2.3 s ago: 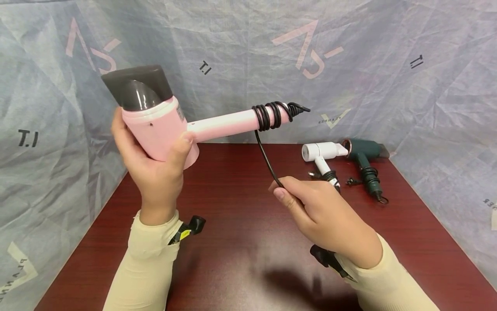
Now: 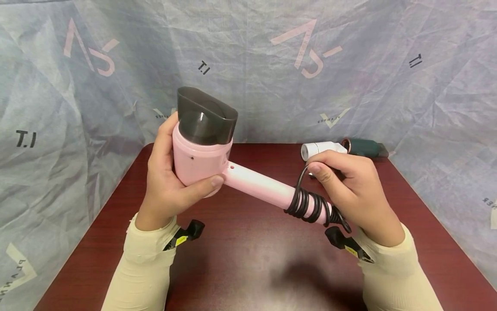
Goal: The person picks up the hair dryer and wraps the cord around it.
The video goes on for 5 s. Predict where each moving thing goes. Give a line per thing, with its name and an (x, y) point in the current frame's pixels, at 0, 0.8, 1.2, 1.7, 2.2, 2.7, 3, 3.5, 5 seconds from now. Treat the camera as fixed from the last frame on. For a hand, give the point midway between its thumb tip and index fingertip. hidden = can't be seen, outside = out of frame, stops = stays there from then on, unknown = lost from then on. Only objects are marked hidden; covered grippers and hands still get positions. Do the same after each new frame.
pink hair dryer with black cord: (228, 173) (219, 158) (213, 149) (193, 137) (188, 134) (204, 139) (224, 152) (240, 166) (219, 157)
left hand: (209, 141) (190, 130) (183, 125) (162, 116) (158, 113) (179, 121) (203, 130) (221, 142) (190, 129)
right hand: (310, 171) (294, 176) (278, 176) (269, 186) (271, 196) (283, 195) (298, 185) (308, 174) (292, 179)

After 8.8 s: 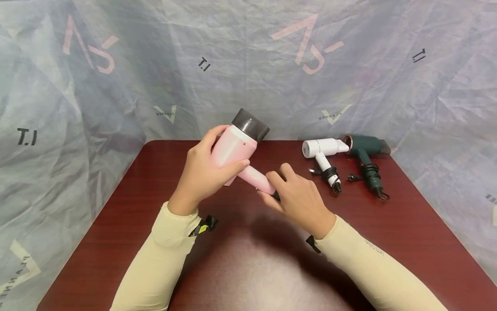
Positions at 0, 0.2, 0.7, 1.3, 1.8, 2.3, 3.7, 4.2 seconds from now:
pink hair dryer with black cord: (243, 168) (246, 168) (284, 153) (278, 157) (278, 157) (277, 157) (277, 158) hidden
left hand: (239, 145) (243, 147) (257, 164) (257, 167) (258, 168) (260, 169) (267, 175) unknown
right hand: (269, 188) (271, 189) (290, 173) (282, 173) (282, 169) (270, 180) (271, 183) unknown

